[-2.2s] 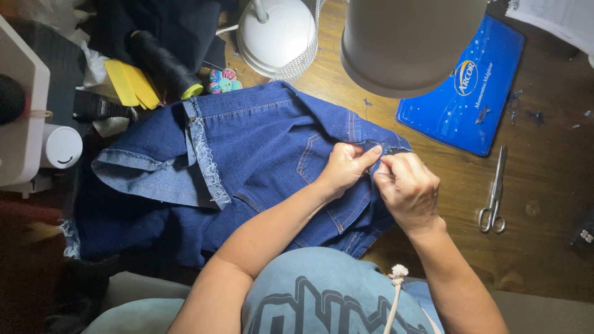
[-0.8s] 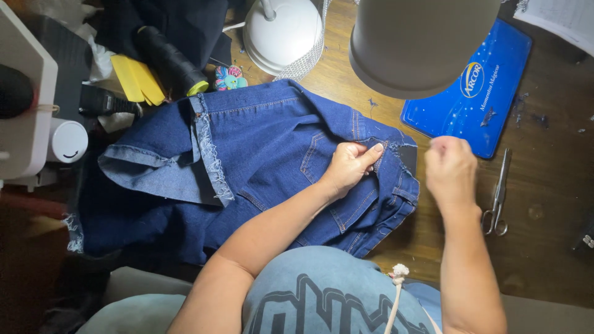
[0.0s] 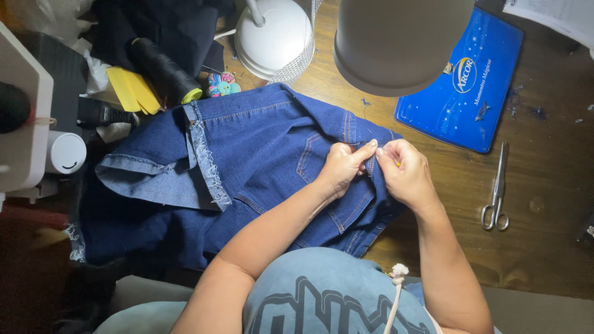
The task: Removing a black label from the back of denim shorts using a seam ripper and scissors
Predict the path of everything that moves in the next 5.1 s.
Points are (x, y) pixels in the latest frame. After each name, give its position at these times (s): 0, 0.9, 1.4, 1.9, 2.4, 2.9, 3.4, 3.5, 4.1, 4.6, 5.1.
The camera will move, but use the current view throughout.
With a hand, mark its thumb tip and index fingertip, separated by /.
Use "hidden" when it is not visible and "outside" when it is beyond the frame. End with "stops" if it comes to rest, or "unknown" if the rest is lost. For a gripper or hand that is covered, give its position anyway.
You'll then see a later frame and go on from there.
yellow seam ripper: (397, 163) (427, 157) (409, 148) (404, 148) (420, 143) (406, 146) (429, 144) (417, 144) (415, 150) (407, 150) (409, 152)
right hand: (379, 152)/(383, 155) (463, 137)/(441, 145) (440, 133)/(423, 140) (431, 134)/(415, 141) (451, 128)/(431, 135) (437, 133)/(419, 138) (444, 128)/(433, 136) (452, 130)/(432, 134) (446, 139)/(427, 143) (436, 137)/(419, 143) (441, 142)/(424, 145)

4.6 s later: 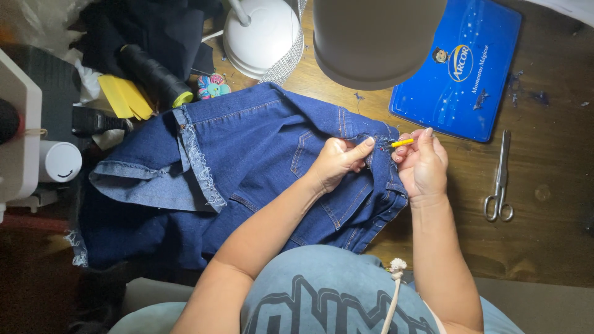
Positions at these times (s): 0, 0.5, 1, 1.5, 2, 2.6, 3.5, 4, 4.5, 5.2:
left hand: (379, 138)/(370, 154) (374, 140)/(365, 155) (375, 140)/(365, 154) (374, 141)/(365, 155) (374, 140)/(367, 155) (368, 139)/(357, 157) stops
right hand: (430, 128)/(414, 135) (436, 133)/(420, 137) (434, 132)/(417, 137) (432, 132)/(415, 137) (439, 132)/(422, 137) (443, 139)/(426, 141) (427, 132)/(411, 137) (438, 132)/(420, 137) (425, 131)/(409, 136) (433, 128)/(415, 133)

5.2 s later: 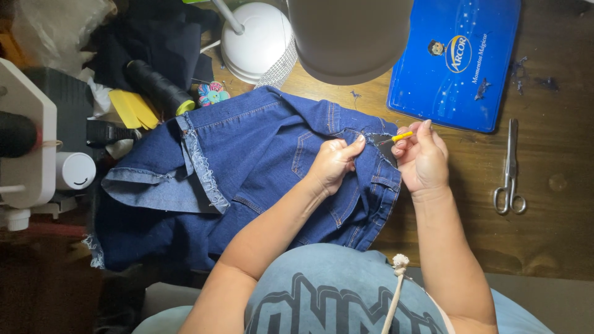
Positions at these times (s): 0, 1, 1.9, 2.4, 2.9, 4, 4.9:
yellow seam ripper: (402, 136) (394, 139) (399, 136) (391, 138) (387, 138) (406, 146) hidden
left hand: (364, 139)/(355, 154) (365, 140)/(358, 154) (366, 137)/(359, 153) (371, 136)/(362, 152) (365, 140)/(358, 154) (368, 139)/(369, 155) (366, 138)/(369, 156)
right hand: (429, 121)/(412, 127) (422, 123)/(406, 130) (431, 120)/(414, 126) (415, 120)/(400, 129) (402, 123)/(391, 133) (375, 142)/(382, 122) (370, 143)/(377, 144)

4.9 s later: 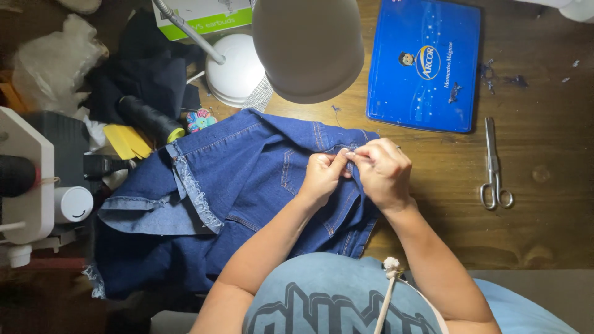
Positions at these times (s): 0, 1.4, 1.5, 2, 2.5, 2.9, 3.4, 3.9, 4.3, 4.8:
yellow seam ripper: hidden hidden hidden hidden (433, 163) (381, 144) (376, 146) (371, 145) (370, 146) (379, 145)
left hand: (349, 148)/(354, 164) (341, 141)/(343, 157) (342, 140)/(345, 158) (358, 141)/(355, 157) (343, 144)/(342, 164) (358, 155)/(348, 158) (350, 147)/(344, 152) stops
right hand: (350, 152)/(356, 152) (463, 123)/(458, 143) (444, 136)/(452, 151) (357, 166)/(364, 155) (461, 131)/(424, 140) (383, 140)/(392, 134) (379, 134)/(384, 136) (376, 135)/(378, 141) (375, 135)/(376, 141) (386, 131)/(388, 134)

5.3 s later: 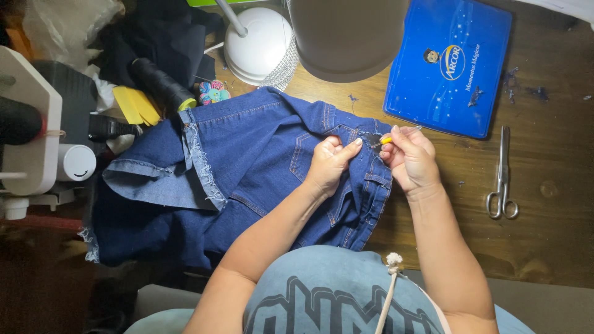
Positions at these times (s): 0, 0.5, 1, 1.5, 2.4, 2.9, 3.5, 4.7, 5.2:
yellow seam ripper: (387, 140) (384, 140) (403, 138) (388, 141) (385, 142) (397, 138) (387, 140) (384, 139) (377, 144)
right hand: (394, 126)/(396, 130) (391, 127)/(393, 132) (414, 124)/(409, 128) (396, 127)/(397, 130) (391, 128)/(392, 134) (409, 125)/(407, 130) (396, 125)/(398, 131) (391, 126)/(391, 131) (384, 132)/(382, 140)

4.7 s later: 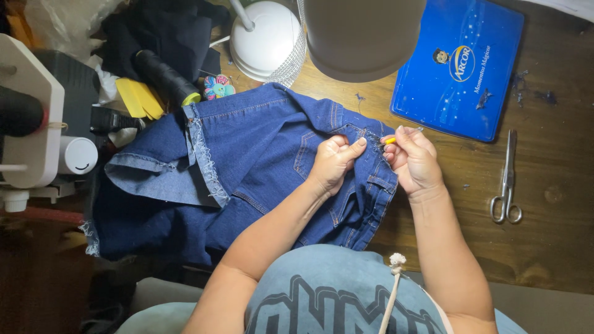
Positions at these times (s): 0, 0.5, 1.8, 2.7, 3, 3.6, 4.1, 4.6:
yellow seam ripper: (391, 140) (383, 145) hidden (407, 135) (399, 139) (393, 142) stops
left hand: (377, 133)/(367, 144) (376, 136)/(363, 147) (364, 137)/(364, 145) (368, 139)/(354, 153) (369, 137)/(352, 155) (370, 138)/(356, 154) (371, 139)/(362, 153) (374, 139)/(367, 152)
right hand: (399, 126)/(399, 131) (391, 132)/(388, 140) (482, 146)/(472, 167) (411, 125)/(419, 122) (402, 125)/(410, 129) (396, 130)/(400, 135) (389, 130)/(395, 137) (392, 127)/(399, 141)

